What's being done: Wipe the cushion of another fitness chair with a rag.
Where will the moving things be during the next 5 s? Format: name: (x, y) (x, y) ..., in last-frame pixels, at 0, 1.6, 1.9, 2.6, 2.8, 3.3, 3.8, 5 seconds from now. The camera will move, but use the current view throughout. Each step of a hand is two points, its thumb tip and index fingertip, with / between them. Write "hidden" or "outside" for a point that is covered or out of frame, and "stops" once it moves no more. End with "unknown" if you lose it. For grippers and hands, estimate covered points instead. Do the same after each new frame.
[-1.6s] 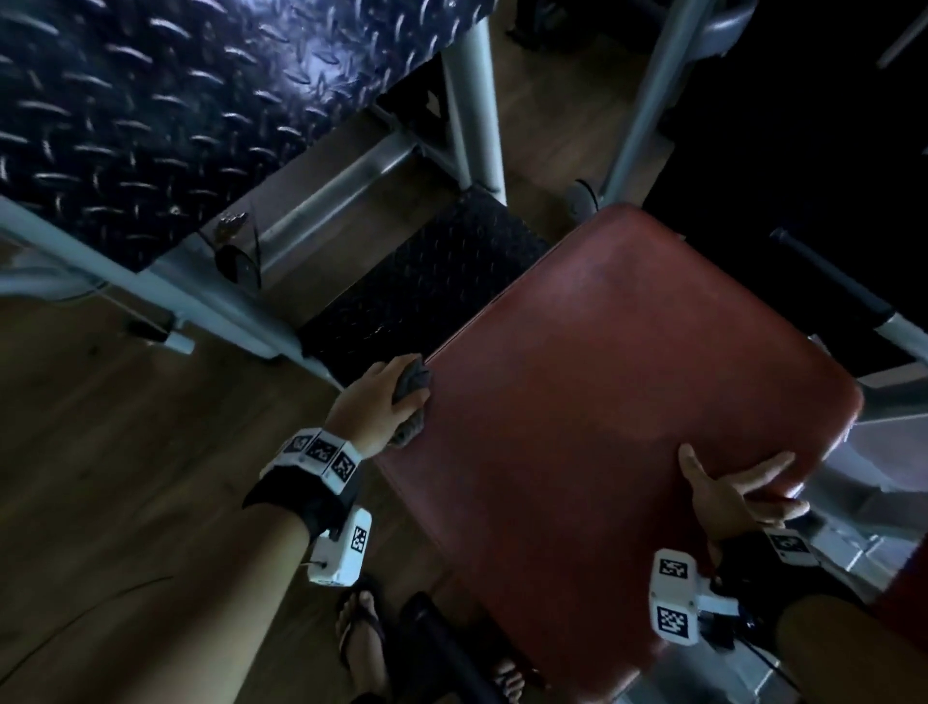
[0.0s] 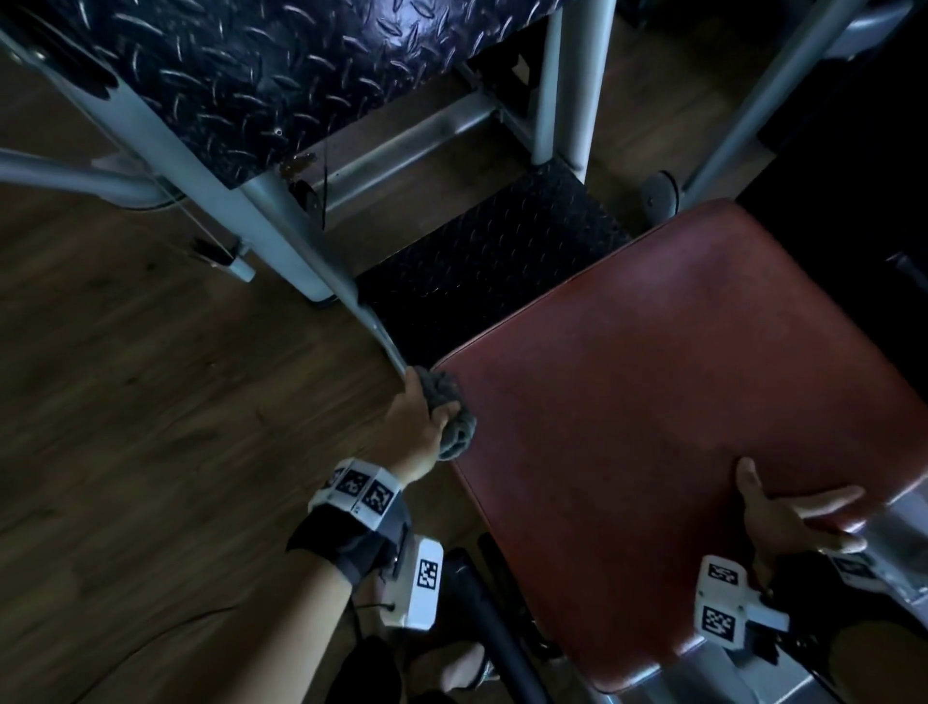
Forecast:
grey rag: (448, 412) hidden (448, 397) (651, 326) (661, 328) (651, 328) (653, 339) (712, 481)

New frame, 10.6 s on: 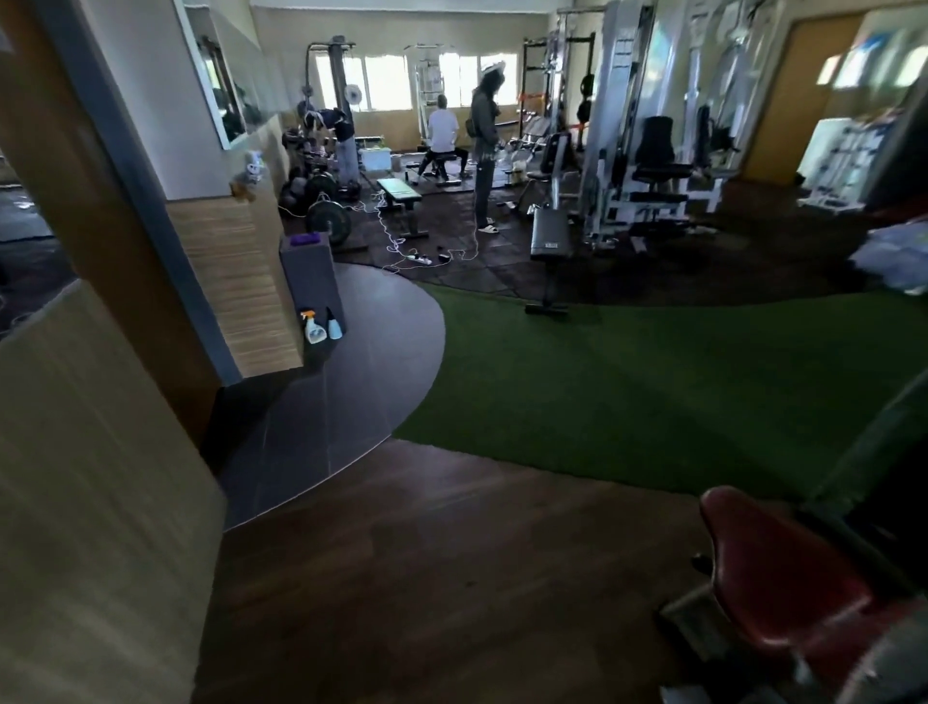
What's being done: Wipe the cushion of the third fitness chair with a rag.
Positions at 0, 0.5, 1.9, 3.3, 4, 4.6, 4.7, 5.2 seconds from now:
grey rag: hidden hidden hidden hidden (744, 584) (748, 583) (750, 581) (748, 556)

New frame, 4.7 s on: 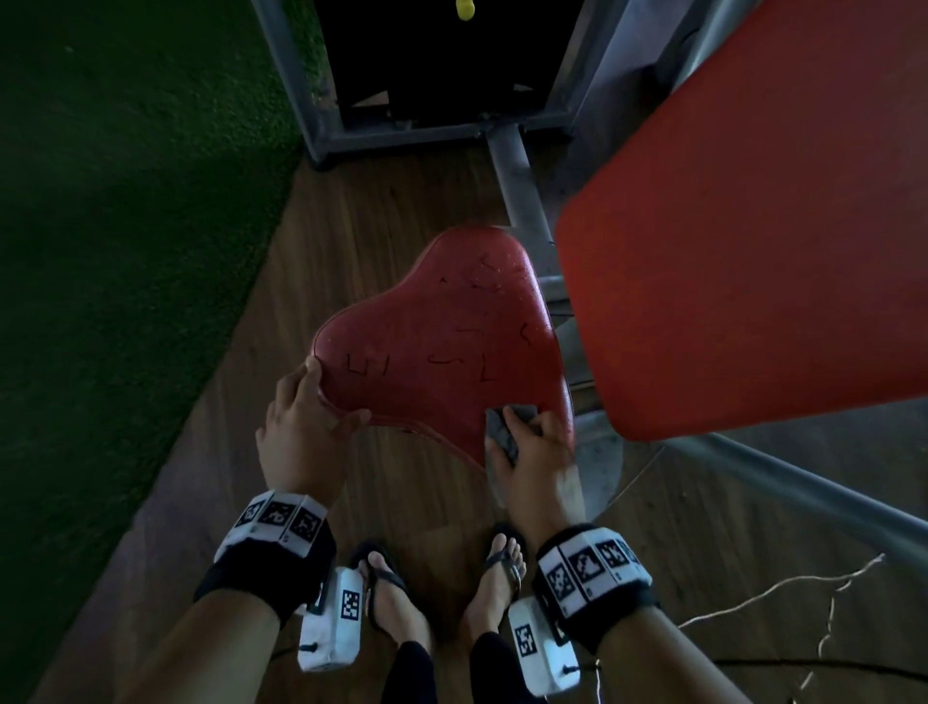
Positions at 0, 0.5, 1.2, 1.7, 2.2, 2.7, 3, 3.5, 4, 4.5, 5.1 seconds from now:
grey rag: (506, 435) (466, 409) (522, 441) (522, 440) (533, 446) (545, 397) (552, 405) (536, 410) (552, 425) (533, 403) (555, 406)
right hand: (489, 440)/(508, 404) (450, 427)/(463, 387) (508, 440)/(526, 412) (501, 443)/(526, 415) (519, 444)/(539, 412) (533, 407)/(549, 373) (533, 410)/(556, 373) (525, 423)/(550, 377) (539, 433)/(572, 388) (507, 424)/(541, 385) (545, 393)/(573, 371)

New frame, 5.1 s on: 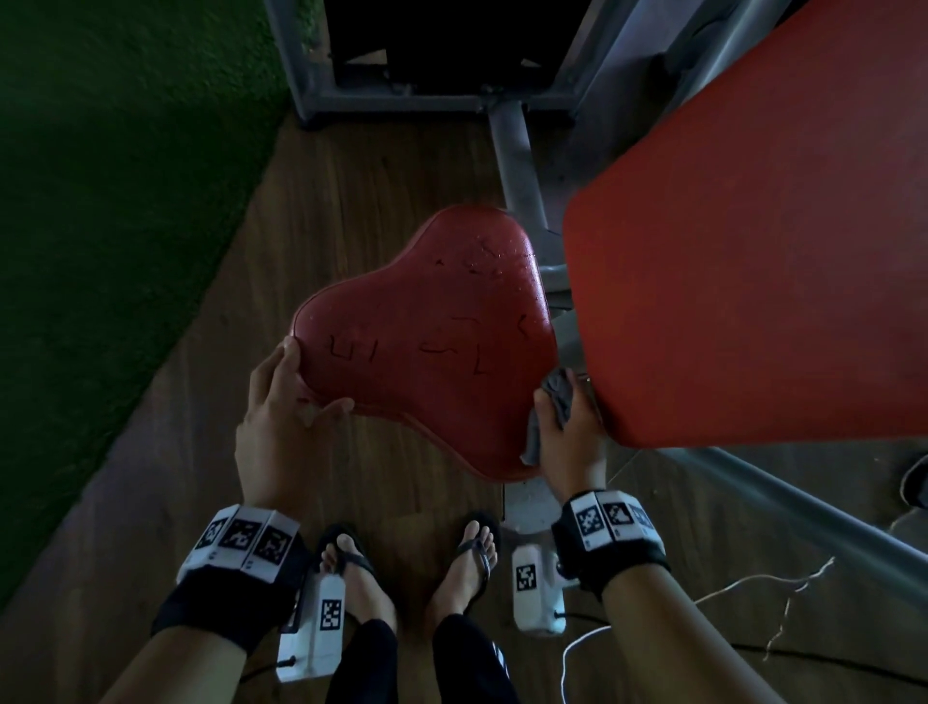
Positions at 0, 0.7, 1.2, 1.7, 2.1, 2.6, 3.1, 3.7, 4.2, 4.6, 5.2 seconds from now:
grey rag: (550, 405) (548, 389) (528, 366) (524, 353) (527, 348) (529, 326) (531, 321) (506, 233) (498, 229) (452, 233) (468, 224)
right hand: (541, 391)/(570, 369) (544, 373)/(561, 352) (505, 386)/(525, 351) (504, 369)/(518, 330) (505, 365)/(523, 325) (521, 318)/(543, 290) (523, 315)/(547, 288) (501, 226)/(508, 220) (452, 226)/(455, 247) (420, 226)/(412, 224) (429, 221)/(421, 223)

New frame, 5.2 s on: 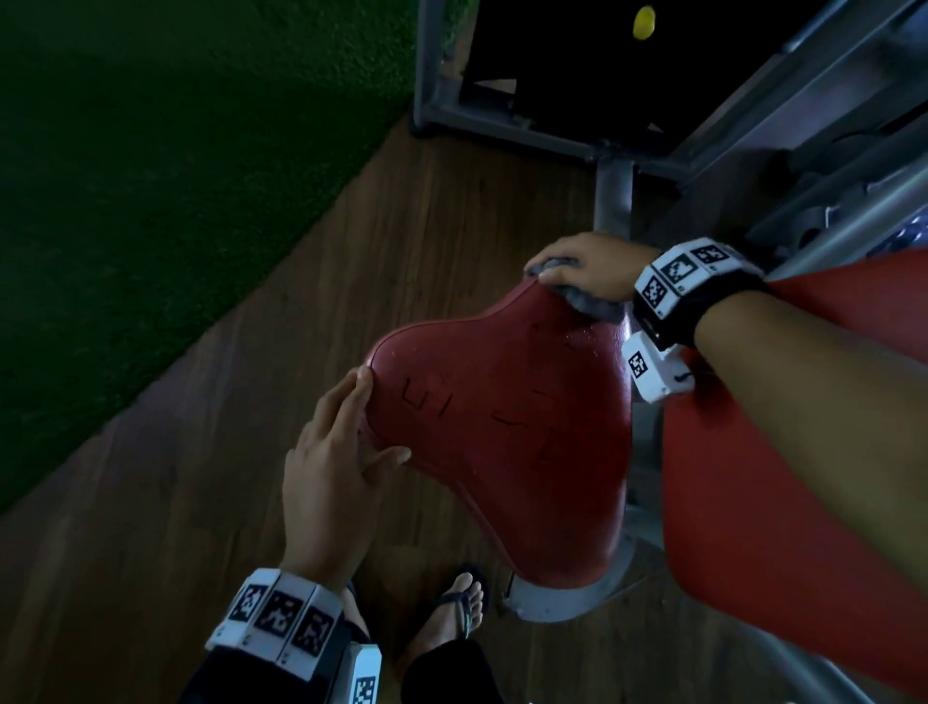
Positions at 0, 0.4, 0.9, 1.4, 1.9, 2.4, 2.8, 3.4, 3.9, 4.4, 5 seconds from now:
grey rag: (574, 290) (493, 324) (512, 317) (415, 344) (441, 340) (439, 349) (608, 442) (598, 365) (592, 348) (584, 351) (594, 338)
left hand: (407, 451)/(366, 372) (408, 454)/(367, 370) (407, 453)/(366, 371) (407, 453)/(364, 373) (409, 454)/(366, 371) (408, 456)/(367, 373) (466, 466)/(378, 328) (461, 459)/(380, 334) stops
right hand: (536, 277)/(524, 275) (457, 317)/(450, 318) (477, 316)/(465, 312) (382, 334)/(377, 331) (408, 334)/(402, 318) (416, 338)/(403, 323) (597, 426)/(614, 394) (567, 393)/(579, 372) (556, 378)/(565, 354) (552, 378)/(564, 346) (576, 357)/(586, 330)

